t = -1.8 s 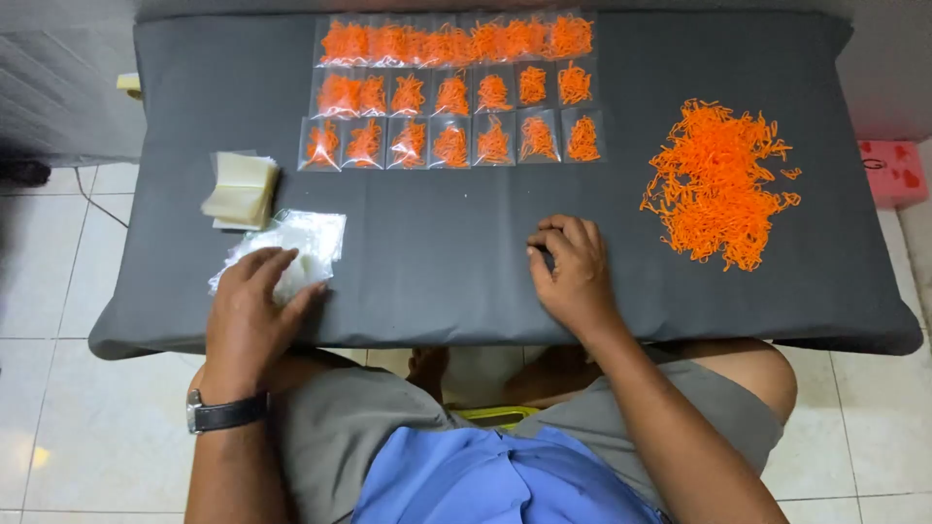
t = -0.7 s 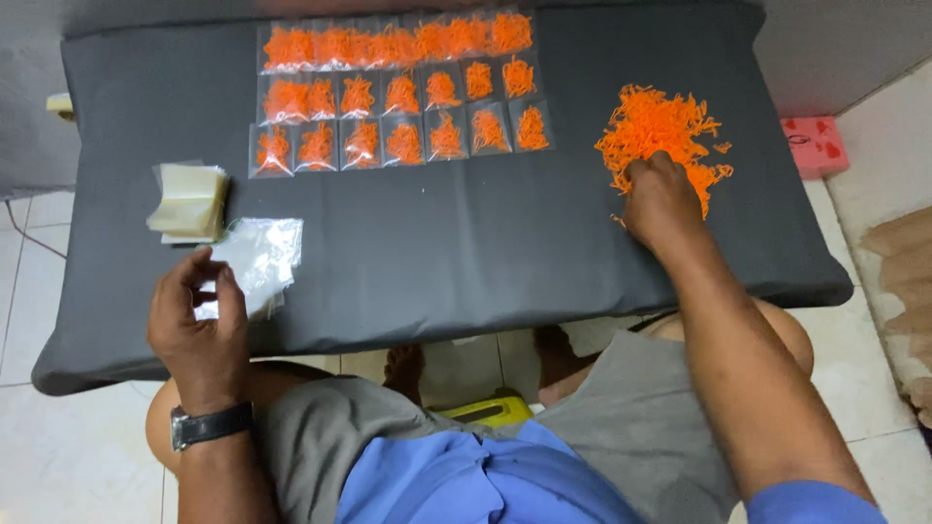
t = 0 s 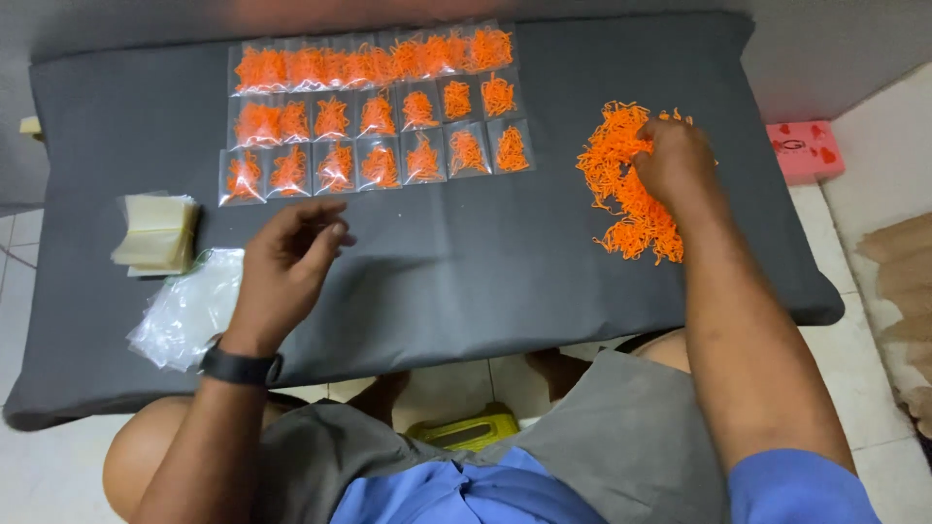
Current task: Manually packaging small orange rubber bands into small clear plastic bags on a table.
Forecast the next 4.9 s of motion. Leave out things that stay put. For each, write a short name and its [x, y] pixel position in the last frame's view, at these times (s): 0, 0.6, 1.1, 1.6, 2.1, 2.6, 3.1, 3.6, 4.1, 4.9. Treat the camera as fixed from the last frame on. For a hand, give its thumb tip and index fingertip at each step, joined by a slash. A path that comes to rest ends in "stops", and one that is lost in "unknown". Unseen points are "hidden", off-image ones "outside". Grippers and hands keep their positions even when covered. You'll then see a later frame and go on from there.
small clear plastic bag: [344, 230] [385, 230] [390, 233] [392, 232] [388, 230] [448, 252] [440, 243] [444, 251] [447, 241] [407, 231]
left hand: [336, 230]/[341, 205] [363, 230]/[369, 212] [365, 234]/[364, 210] [364, 233]/[361, 212] [372, 233]/[365, 207] [430, 238]/[433, 237] [423, 237]/[424, 243] [448, 269]/[422, 201] [450, 261]/[440, 213] [420, 243]/[397, 204]
right hand: [642, 153]/[643, 136] [649, 191]/[653, 166] [673, 162]/[666, 143] [647, 127]/[655, 113] [653, 156]/[647, 144] [455, 237]/[457, 232] [462, 228]/[472, 214] [438, 257]/[421, 249] [453, 260]/[435, 233] [677, 156]/[684, 149]

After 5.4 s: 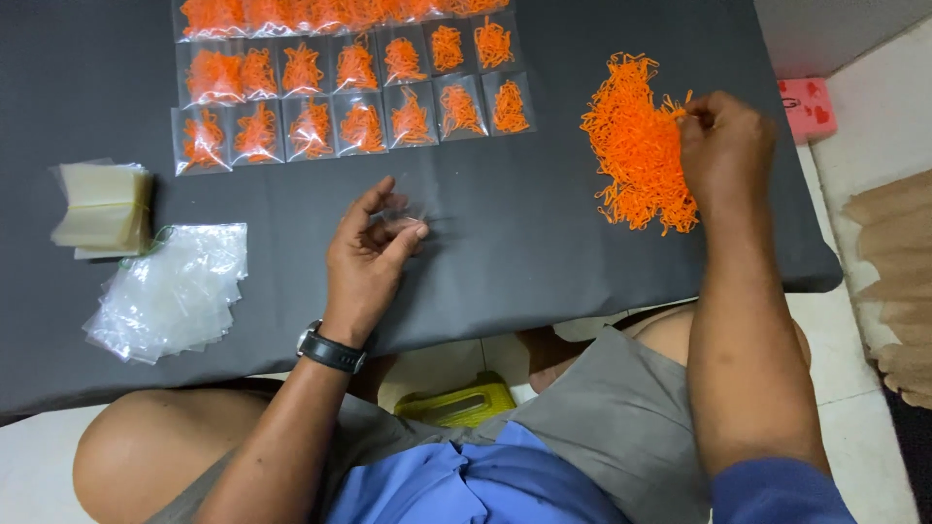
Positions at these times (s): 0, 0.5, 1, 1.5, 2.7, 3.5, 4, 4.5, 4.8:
small clear plastic bag: [403, 217] [454, 191] [449, 201] [452, 205] [448, 205] [446, 202] [451, 205] [450, 204] [431, 194]
pinch of orange rubber bands: [686, 114] [512, 163] [469, 193] [460, 208] hidden hidden hidden hidden hidden
left hand: [420, 229]/[391, 181] [457, 216]/[434, 165] [460, 222]/[437, 172] [466, 227]/[440, 171] [464, 224]/[434, 170] [461, 223]/[427, 168] [466, 227]/[439, 169] [464, 227]/[436, 169] [447, 215]/[408, 162]
right hand: [690, 117]/[686, 114] [509, 150]/[519, 132] [477, 193]/[468, 189] [474, 197]/[468, 193] [560, 148]/[555, 130] [614, 149]/[614, 140] [471, 181]/[472, 167] [483, 180]/[468, 168] [481, 197]/[466, 174]

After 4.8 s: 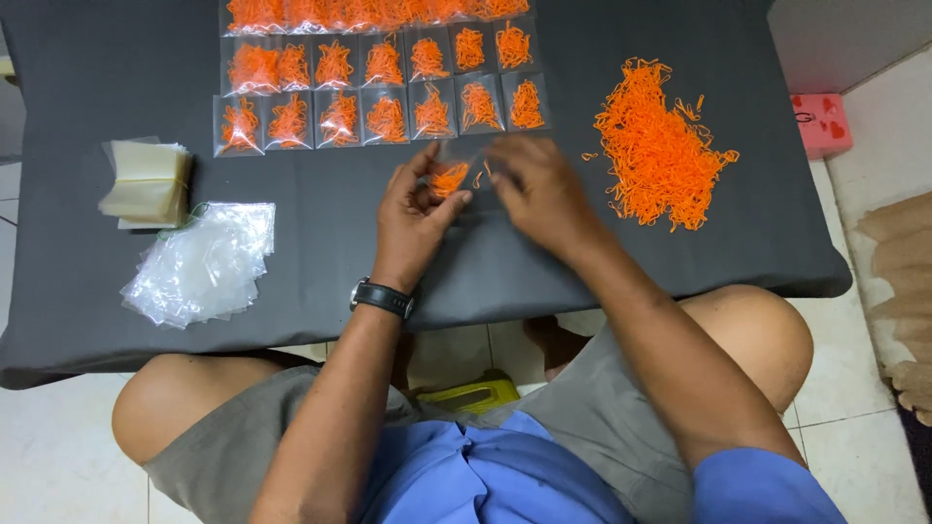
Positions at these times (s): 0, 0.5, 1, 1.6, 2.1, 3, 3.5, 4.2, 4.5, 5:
small clear plastic bag: [450, 175] [439, 169] [463, 181] [466, 182] [465, 181] [472, 188] [464, 185] [455, 179] [465, 181] [456, 186]
left hand: [465, 195]/[430, 143] [460, 189]/[423, 141] [479, 201]/[450, 148] [478, 203]/[452, 148] [477, 203]/[454, 149] [488, 210]/[469, 153] [485, 209]/[456, 152] [470, 197]/[471, 191] [474, 202]/[469, 187] [467, 196]/[461, 185]
right hand: [498, 178]/[484, 155] [570, 177]/[579, 162] [625, 150]/[625, 141] [524, 138]/[519, 125] [654, 137]/[654, 137] [506, 165]/[496, 164] [494, 168]/[487, 161] [528, 204]/[520, 175] [559, 186]/[559, 180] [610, 156]/[620, 137]

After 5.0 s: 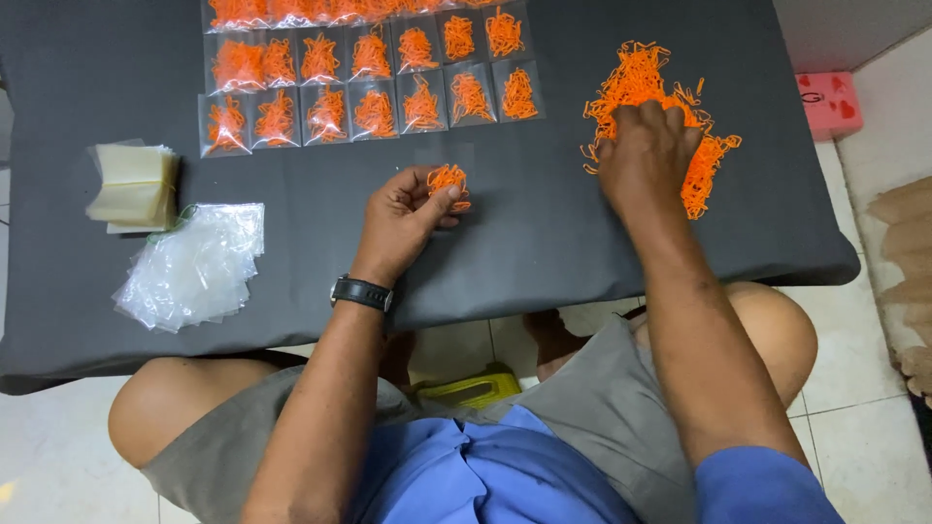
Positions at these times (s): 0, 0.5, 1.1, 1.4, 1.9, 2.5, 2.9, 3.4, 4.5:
small clear plastic bag: [447, 178] [459, 191] [460, 194] [460, 193] [451, 183] [448, 192] [447, 166] [456, 177] [465, 180]
pinch of orange rubber bands: hidden [575, 127] [477, 163] [468, 175] hidden hidden hidden hidden hidden
left hand: [458, 188]/[452, 177] [471, 210]/[470, 175] [473, 211]/[472, 170] [474, 212]/[470, 172] [467, 208]/[457, 173] [467, 212]/[455, 170] [460, 183]/[458, 139] [466, 197]/[466, 146] [474, 204]/[468, 146]
right hand: [607, 143]/[617, 122] [572, 128]/[571, 122] [484, 160]/[476, 150] [478, 168]/[469, 162] [538, 159]/[537, 132] [622, 139]/[622, 127] [624, 126]/[627, 116] [621, 133]/[614, 127] [493, 150]/[473, 129]

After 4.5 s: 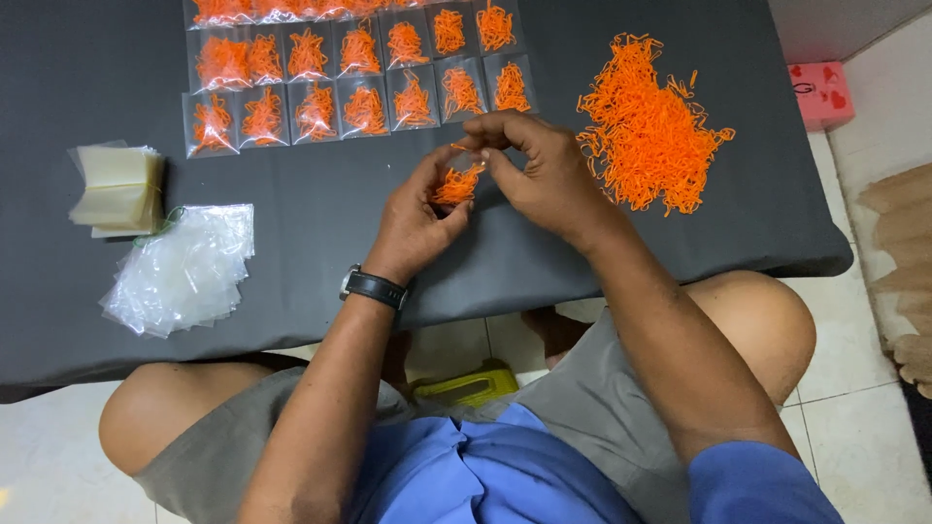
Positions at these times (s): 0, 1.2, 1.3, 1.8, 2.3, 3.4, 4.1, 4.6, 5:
small clear plastic bag: [457, 182] [449, 176] [449, 174] [464, 182] [460, 182] [437, 165] [449, 176] [464, 190] [462, 187]
left hand: [467, 206]/[460, 147] [449, 179]/[449, 178] [448, 177]/[449, 181] [464, 189]/[466, 184] [457, 184]/[460, 180] [445, 181]/[437, 168] [465, 192]/[452, 164] [476, 207]/[469, 199] [478, 203]/[475, 177]
right hand: [485, 152]/[464, 131] [581, 147]/[575, 138] [582, 143]/[577, 129] [480, 149]/[477, 126] [480, 142]/[480, 124] [552, 158]/[569, 126] [568, 152]/[561, 143] [472, 161]/[471, 153] [477, 160]/[467, 158]

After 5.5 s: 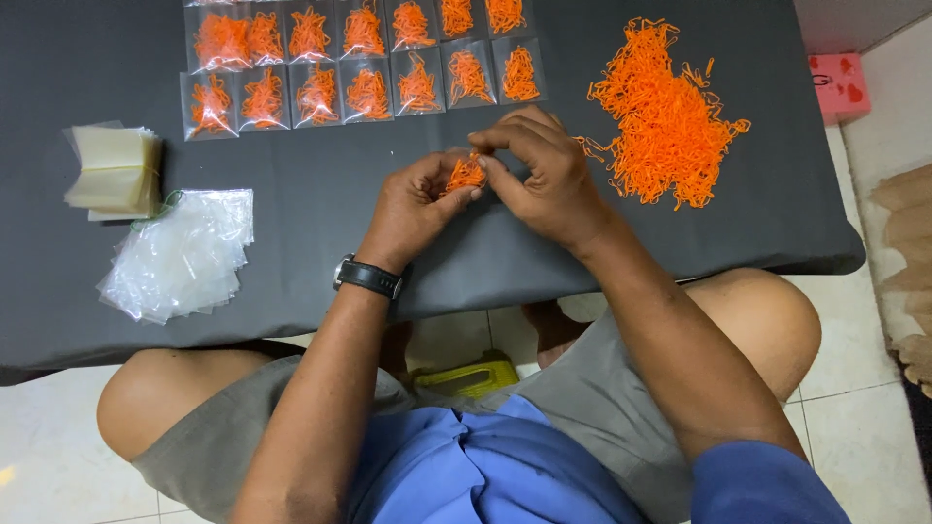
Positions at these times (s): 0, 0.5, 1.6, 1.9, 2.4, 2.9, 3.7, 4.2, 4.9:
small clear plastic bag: [465, 172] [464, 169] [453, 157] [451, 155] [464, 175] [448, 157] [433, 155] [432, 157] [444, 169]
left hand: [479, 191]/[476, 160] [486, 185]/[478, 157] [462, 175]/[459, 158] [455, 167]/[455, 165] [476, 192]/[475, 160] [462, 173]/[457, 148] [436, 154]/[433, 143] [454, 171]/[436, 135] [464, 187]/[455, 141]
right hand: [485, 153]/[471, 140] [492, 153]/[467, 133] [525, 131]/[517, 111] [488, 187]/[504, 189] [482, 131]/[488, 141] [511, 133]/[508, 128] [538, 153]/[558, 128] [558, 150]/[551, 138] [442, 126]/[430, 96]

